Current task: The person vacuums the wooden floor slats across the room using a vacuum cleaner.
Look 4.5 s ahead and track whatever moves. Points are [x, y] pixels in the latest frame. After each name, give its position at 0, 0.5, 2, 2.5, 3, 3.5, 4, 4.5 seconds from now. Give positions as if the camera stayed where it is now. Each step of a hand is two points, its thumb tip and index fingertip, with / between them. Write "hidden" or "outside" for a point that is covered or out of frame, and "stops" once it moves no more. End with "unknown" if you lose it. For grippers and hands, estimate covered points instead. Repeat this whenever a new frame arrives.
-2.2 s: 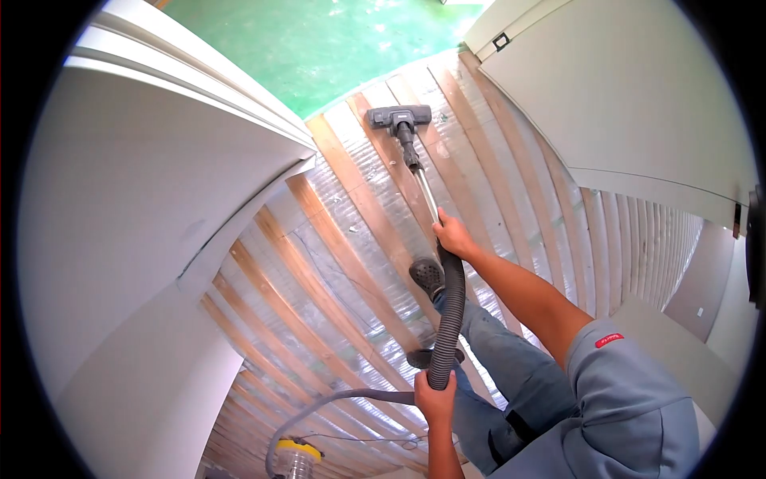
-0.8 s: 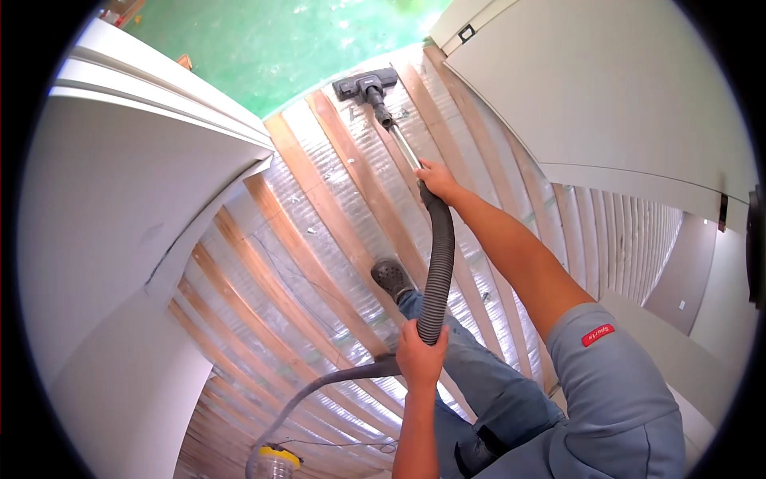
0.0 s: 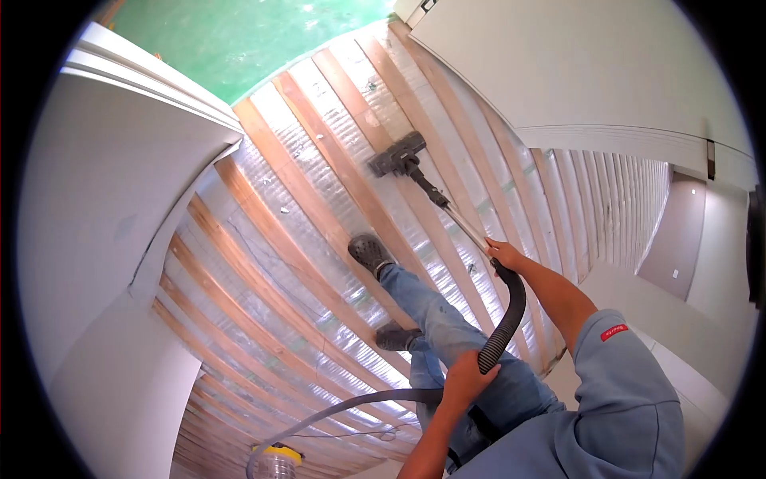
vacuum wand with floor head and hose: [466, 228] [488, 315] [437, 319] [355, 229] [425, 308] [379, 290] [352, 306] [414, 401]
left hand: [497, 364]/[480, 357] [490, 421]/[476, 411] [471, 432]/[455, 430] [444, 384]/[425, 379] [460, 433]/[444, 429] [460, 423]/[441, 421] [448, 415]/[434, 415] [470, 462]/[460, 459]
right hand: [486, 249]/[484, 239] [492, 319]/[492, 307] [452, 335]/[454, 314] [364, 230]/[370, 221] [443, 325]/[443, 304] [405, 316]/[404, 290] [373, 315]/[375, 300] [432, 381]/[434, 377]

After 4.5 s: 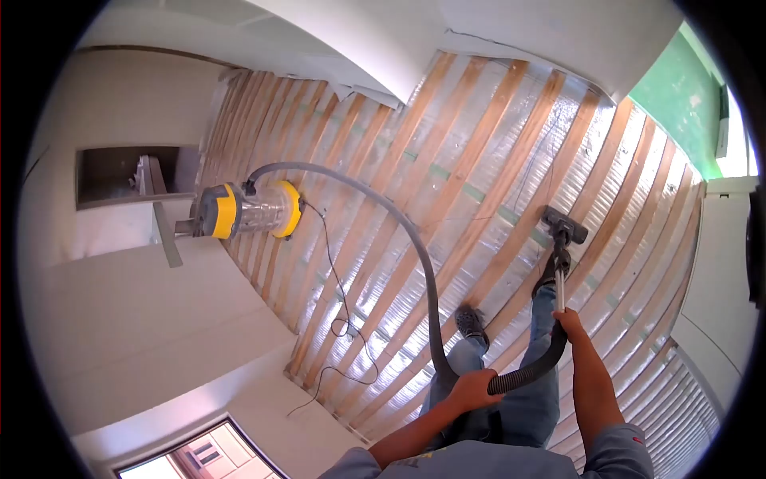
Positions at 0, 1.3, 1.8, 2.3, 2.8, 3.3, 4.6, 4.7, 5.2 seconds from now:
vacuum wand with floor head and hose: [560, 289] [451, 355] [389, 335] [315, 318] [293, 288] [250, 271] [247, 352] [252, 363] [267, 395]
yellow and steel vacuum canister: [245, 210] [245, 210] [245, 210] [245, 210] [245, 210] [248, 207] [254, 218] [253, 219] [284, 210]
left hand: [502, 394]/[493, 383] [381, 439]/[385, 441] [318, 407]/[323, 407] [243, 339]/[247, 339] [205, 277]/[209, 277] [197, 216]/[192, 209] [206, 243]/[205, 241] [207, 247]/[206, 245] [218, 256]/[216, 253]
right hand: [555, 309]/[556, 312] [465, 369]/[477, 381] [401, 367]/[407, 368] [330, 372]/[338, 373] [290, 324]/[298, 327] [240, 302]/[245, 306] [235, 353]/[237, 355] [239, 363]/[242, 365] [250, 393]/[252, 394]

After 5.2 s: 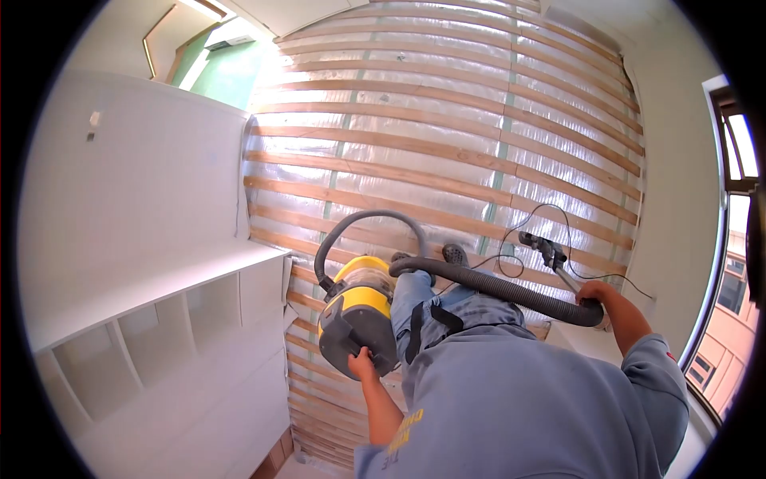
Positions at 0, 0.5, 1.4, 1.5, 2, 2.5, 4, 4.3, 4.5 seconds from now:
vacuum wand with floor head and hose: [567, 278] [538, 258] [499, 155] [494, 119] [473, 40] [462, 57] [333, 36] [326, 35] [311, 37]
yellow and steel vacuum canister: [359, 317] [347, 253] [329, 229] stops
left hand: [364, 348]/[363, 351] [325, 254]/[324, 257] [295, 216]/[288, 219] [303, 192]/[290, 194] [447, 69]/[427, 58] [455, 70]/[447, 65] [348, 40]/[349, 51] [331, 36]/[333, 46] [324, 32]/[325, 42]
right hand: [576, 303]/[580, 303] [545, 280]/[553, 283] [495, 171]/[503, 178] [496, 140]/[505, 145] [493, 42]/[497, 41] [488, 69]/[489, 69] [353, 40]/[356, 37] [347, 40]/[351, 37] [331, 41]/[335, 38]

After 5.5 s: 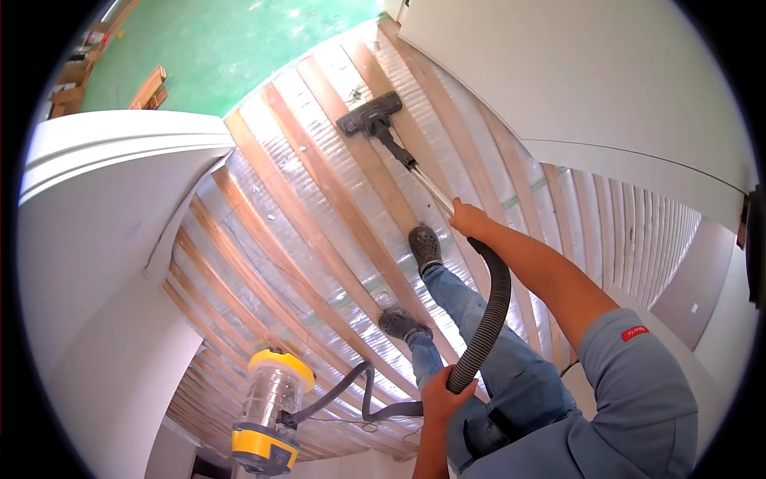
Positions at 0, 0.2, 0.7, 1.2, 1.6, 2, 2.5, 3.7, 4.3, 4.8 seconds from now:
vacuum wand with floor head and hose: [433, 189] [455, 219] [460, 237] [443, 260] [458, 288] [403, 203] [453, 226] [415, 78] [405, 69] [341, 64]
left hand: [475, 380]/[456, 366] [483, 393]/[467, 377] [480, 406]/[467, 388] [464, 423]/[449, 407] [467, 433]/[455, 418] [456, 398]/[435, 387] [483, 399]/[468, 389] [473, 276]/[444, 264] [445, 281]/[416, 270] [345, 291]/[318, 283]
right hand: [454, 218]/[458, 208] [473, 247]/[480, 230] [477, 263]/[483, 249] [460, 279]/[465, 269] [476, 305]/[481, 290] [416, 222]/[426, 211] [469, 250]/[473, 243] [418, 107]/[421, 97] [407, 101]/[411, 93] [342, 94]/[340, 94]

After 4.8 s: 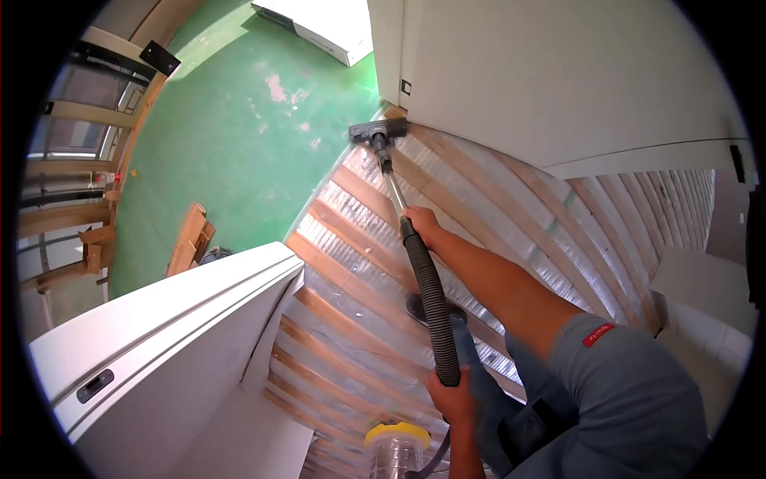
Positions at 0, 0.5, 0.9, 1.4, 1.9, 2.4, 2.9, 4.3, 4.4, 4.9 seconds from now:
vacuum wand with floor head and hose: [396, 194] [338, 146] [345, 149] [338, 145] [352, 174] [387, 189] [403, 241] [602, 274] [607, 282] [556, 283]
left hand: [466, 368]/[445, 368] [374, 329]/[357, 334] [335, 342]/[324, 345] [354, 322]/[340, 324] [362, 379]/[343, 372] [353, 388]/[340, 383] [340, 402]/[328, 381] [561, 328]/[550, 311] [569, 337]/[559, 319] [520, 371]/[506, 356]
right hand: [401, 212]/[397, 211] [341, 169]/[338, 171] [353, 182]/[344, 192] [333, 172]/[342, 172] [345, 201]/[355, 193] [379, 219]/[392, 208] [398, 268]/[406, 258] [581, 272]/[576, 274] [585, 282]/[581, 284] [522, 288]/[530, 287]

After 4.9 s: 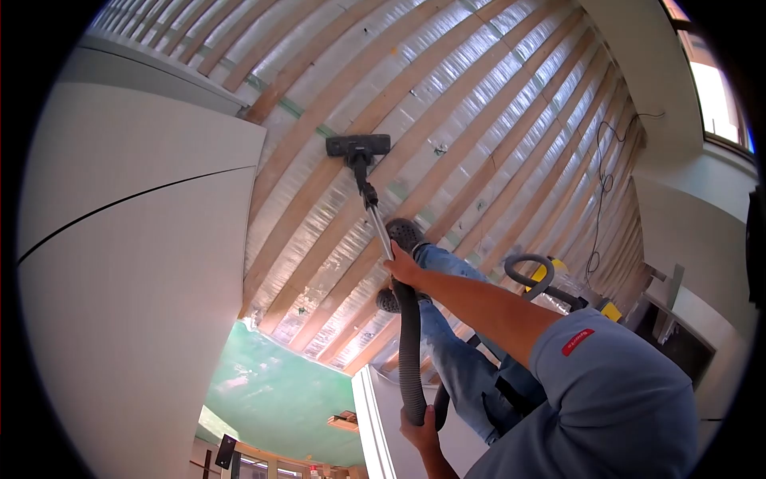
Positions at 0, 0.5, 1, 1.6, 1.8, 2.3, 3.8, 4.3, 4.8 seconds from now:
vacuum wand with floor head and hose: [382, 231] [368, 315] [351, 269] [441, 133] [472, 84] [537, 51] [531, 12] outside [539, 20]
left hand: [430, 408]/[416, 405] [414, 451]/[406, 449] [385, 405]/[375, 402] [509, 302]/[495, 299] [532, 226]/[514, 227] [568, 138]/[545, 125] [568, 72]/[549, 64] [592, 40]/[575, 33] [621, 104]/[603, 104]
right hand: [386, 259]/[389, 237] [362, 339]/[367, 320] [327, 278]/[337, 274] [427, 148]/[431, 154] [446, 102]/[449, 109] [518, 75]/[520, 77] [522, 30]/[524, 30] [538, 1]/[535, 6] [533, 46]/[532, 48]

